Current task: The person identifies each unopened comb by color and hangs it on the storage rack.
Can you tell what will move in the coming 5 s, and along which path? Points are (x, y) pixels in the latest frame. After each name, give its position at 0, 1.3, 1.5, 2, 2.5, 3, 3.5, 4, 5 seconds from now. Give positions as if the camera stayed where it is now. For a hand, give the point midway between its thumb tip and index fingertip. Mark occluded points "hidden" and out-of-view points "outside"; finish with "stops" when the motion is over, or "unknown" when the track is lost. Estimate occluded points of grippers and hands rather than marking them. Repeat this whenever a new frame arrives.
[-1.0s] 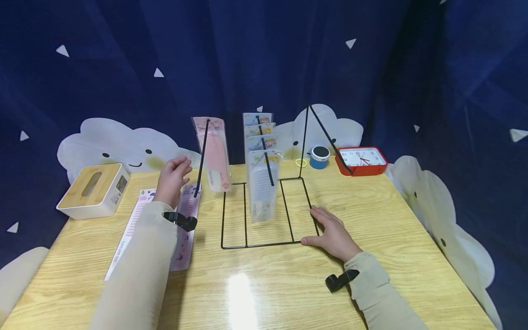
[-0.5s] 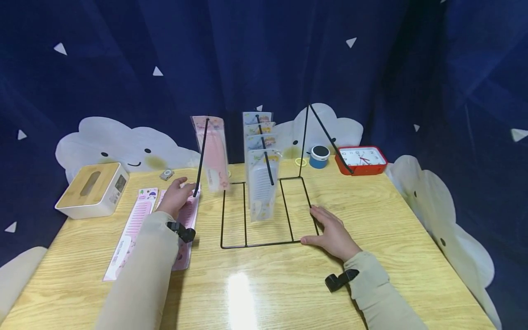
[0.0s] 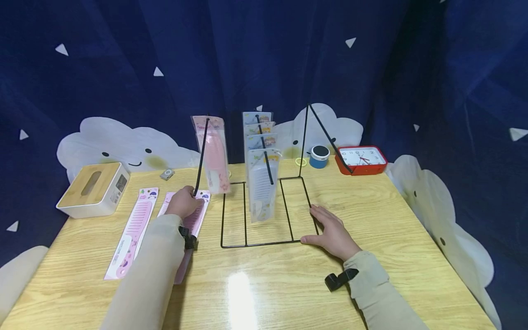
pink comb in clear packaging: (190, 229) (188, 241) (193, 238) (209, 242) (208, 226) (208, 204) (206, 198) (207, 196) (207, 209)
left hand: (201, 197) (191, 188) (189, 193) (194, 196) (203, 197) (211, 203) (216, 203) (216, 202) (209, 215)

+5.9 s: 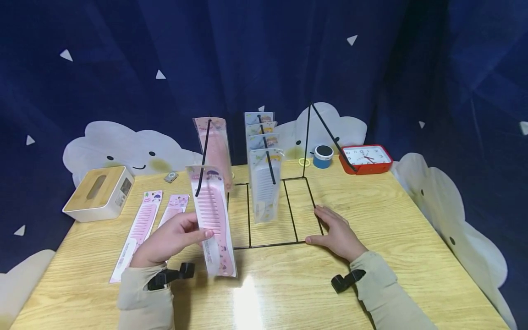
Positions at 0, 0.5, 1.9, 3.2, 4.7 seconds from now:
pink comb in clear packaging: (213, 219) (218, 185) (213, 137) stops
pink comb in clear packaging: (173, 209) (173, 209) (173, 209) (168, 238) (212, 228)
left hand: (217, 228) (221, 193) (191, 195) (173, 204) (199, 193)

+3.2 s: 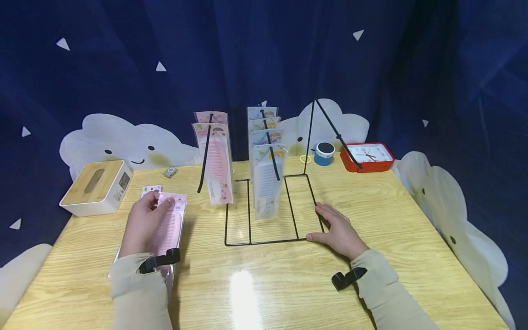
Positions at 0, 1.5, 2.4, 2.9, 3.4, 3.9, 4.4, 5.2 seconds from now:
pink comb in clear packaging: (167, 235) (215, 227) (218, 183) (218, 173) (220, 170) stops
pink comb in clear packaging: (150, 190) (150, 190) (150, 190) (150, 190) (150, 190) (150, 190) (137, 231) (140, 258)
left hand: (173, 200) (201, 189) (213, 188) (212, 177) (199, 174) (162, 188) (160, 204) (166, 211)

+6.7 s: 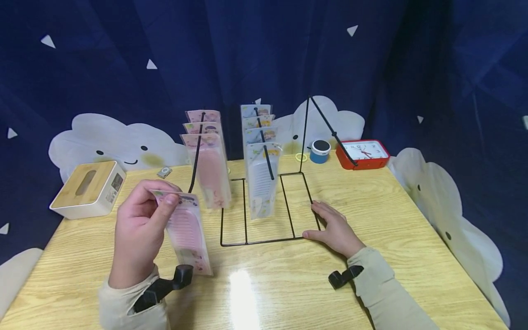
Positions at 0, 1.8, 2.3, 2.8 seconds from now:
pink comb in clear packaging: (186, 232) (202, 228) (215, 195) (211, 188)
left hand: (179, 193) (195, 184) (206, 185) (202, 183)

